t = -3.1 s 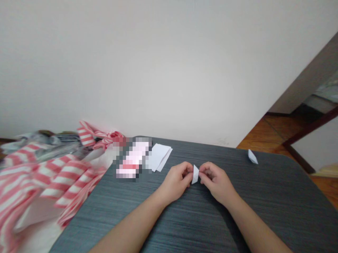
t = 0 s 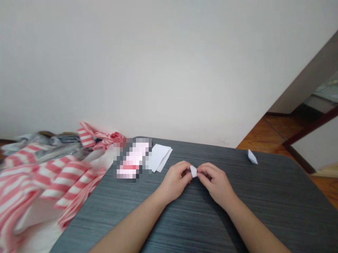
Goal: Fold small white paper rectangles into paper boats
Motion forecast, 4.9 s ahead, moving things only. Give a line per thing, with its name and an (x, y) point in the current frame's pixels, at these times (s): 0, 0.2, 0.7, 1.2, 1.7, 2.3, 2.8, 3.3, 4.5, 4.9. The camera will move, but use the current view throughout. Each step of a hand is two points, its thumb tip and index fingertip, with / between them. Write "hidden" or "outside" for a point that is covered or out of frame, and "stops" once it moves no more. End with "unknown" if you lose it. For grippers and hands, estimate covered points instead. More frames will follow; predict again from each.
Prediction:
white paper boat: (193, 171) (193, 172) (193, 172) (194, 171) (194, 171) (197, 175) (194, 169) (201, 161) (245, 153) (243, 155)
left hand: (192, 174)/(195, 177) (192, 174)/(195, 177) (194, 174)/(195, 176) (192, 174)/(196, 176) (193, 174)/(195, 177) (197, 174)/(199, 175) (189, 165)/(190, 163) (188, 164)/(188, 163) (192, 167)/(191, 167) (189, 169)/(190, 168)
right hand: (199, 173)/(197, 176) (200, 173)/(197, 176) (200, 174)/(197, 176) (200, 174)/(198, 176) (199, 175)/(198, 177) (202, 172)/(198, 172) (202, 170)/(200, 171) (208, 166)/(208, 170) (245, 158)/(248, 162) (222, 162)/(225, 167)

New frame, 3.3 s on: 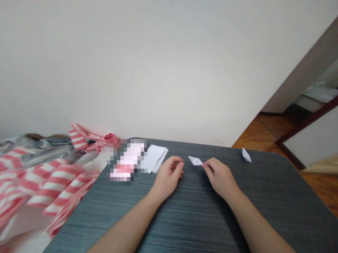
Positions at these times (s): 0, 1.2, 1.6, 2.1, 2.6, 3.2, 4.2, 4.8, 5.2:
white paper boat: (195, 161) (239, 152) (237, 153) stops
white paper sheet: (153, 158) (153, 158) (153, 158) (157, 152) (155, 153) (195, 167) (193, 174) (193, 174) (191, 169)
left hand: (183, 164)/(183, 163) (187, 167)/(186, 167) (184, 169)/(185, 168) (161, 157)/(162, 153) (156, 159)/(157, 163) (191, 177)/(194, 176) (188, 170)/(189, 171) (189, 171)/(186, 175) (186, 167)/(183, 171)
right hand: (203, 166)/(203, 170) (239, 156)/(242, 160) (217, 161)/(219, 166) (212, 164)/(215, 168) (212, 164)/(215, 168) (201, 167)/(199, 176) (200, 166)/(201, 167) (201, 165)/(203, 165) (196, 177)/(199, 180)

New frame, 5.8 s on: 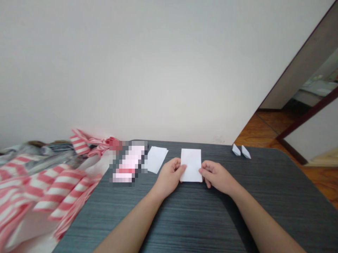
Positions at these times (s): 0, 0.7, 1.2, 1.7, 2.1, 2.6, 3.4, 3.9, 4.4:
white paper sheet: (191, 165) (192, 165) (193, 170) (188, 171) (184, 164) (180, 162) (181, 164) (188, 171) (190, 173)
white paper sheet: hidden hidden (184, 160) (181, 164) (197, 172) (202, 162) (203, 160) (201, 163) (202, 168)
left hand: (188, 166)/(187, 167) (184, 161)/(187, 168) (192, 171)/(190, 167) (193, 174)/(192, 168) (191, 172)/(192, 167) (185, 165)/(183, 158) (185, 165)/(185, 163) (191, 170)/(193, 169) (192, 173)/(193, 176)
right hand: (199, 171)/(202, 177) (200, 169)/(203, 176) (199, 172)/(202, 178) (196, 174)/(197, 175) (193, 187)/(192, 175) (204, 162)/(201, 163) (205, 161)/(205, 162) (200, 166)/(202, 165) (200, 169)/(200, 170)

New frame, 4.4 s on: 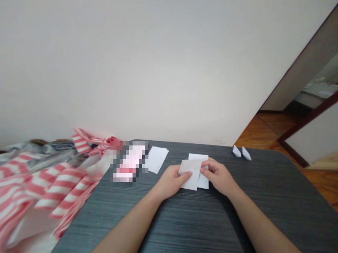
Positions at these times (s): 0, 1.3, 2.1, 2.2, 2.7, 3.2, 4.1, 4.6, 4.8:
white paper sheet: (190, 174) (158, 155) (156, 159) stops
white paper sheet: (202, 169) (199, 173) (195, 171) (194, 170) (193, 174) stops
left hand: (193, 174)/(193, 177) (156, 159)/(153, 158) (189, 168)/(189, 172) (188, 168)/(188, 172) (184, 164)/(186, 165) (187, 168)/(188, 167) (189, 170)/(184, 177) stops
right hand: (201, 170)/(200, 171) (204, 165)/(205, 162) (203, 167)/(203, 165) (201, 169)/(200, 167) (202, 171)/(197, 171) stops

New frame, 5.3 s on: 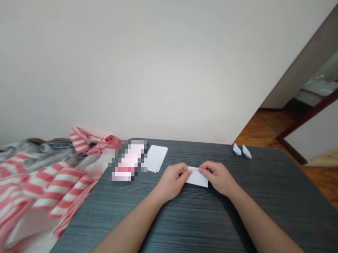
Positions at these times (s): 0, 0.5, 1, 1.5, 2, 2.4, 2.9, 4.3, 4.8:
white paper sheet: (197, 177) (197, 181) (195, 182) (194, 180) (195, 180) (194, 183) (195, 181) (197, 175) (195, 173)
left hand: (191, 171)/(184, 179) (194, 172)/(193, 176) (191, 171)/(192, 179) (191, 171)/(190, 179) (190, 170)/(189, 178) (192, 173)/(193, 179) (190, 170)/(189, 178) (190, 170)/(190, 179) (192, 170)/(190, 174)

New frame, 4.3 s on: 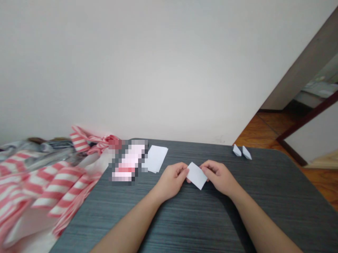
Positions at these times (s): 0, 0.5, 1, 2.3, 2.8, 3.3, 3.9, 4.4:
left hand: (190, 170)/(190, 179) (192, 170)/(190, 175) (191, 169)/(189, 175) (190, 169)/(190, 168) (190, 169)/(191, 166) (190, 170)/(192, 171) (192, 172)/(192, 173) (192, 173)/(191, 177)

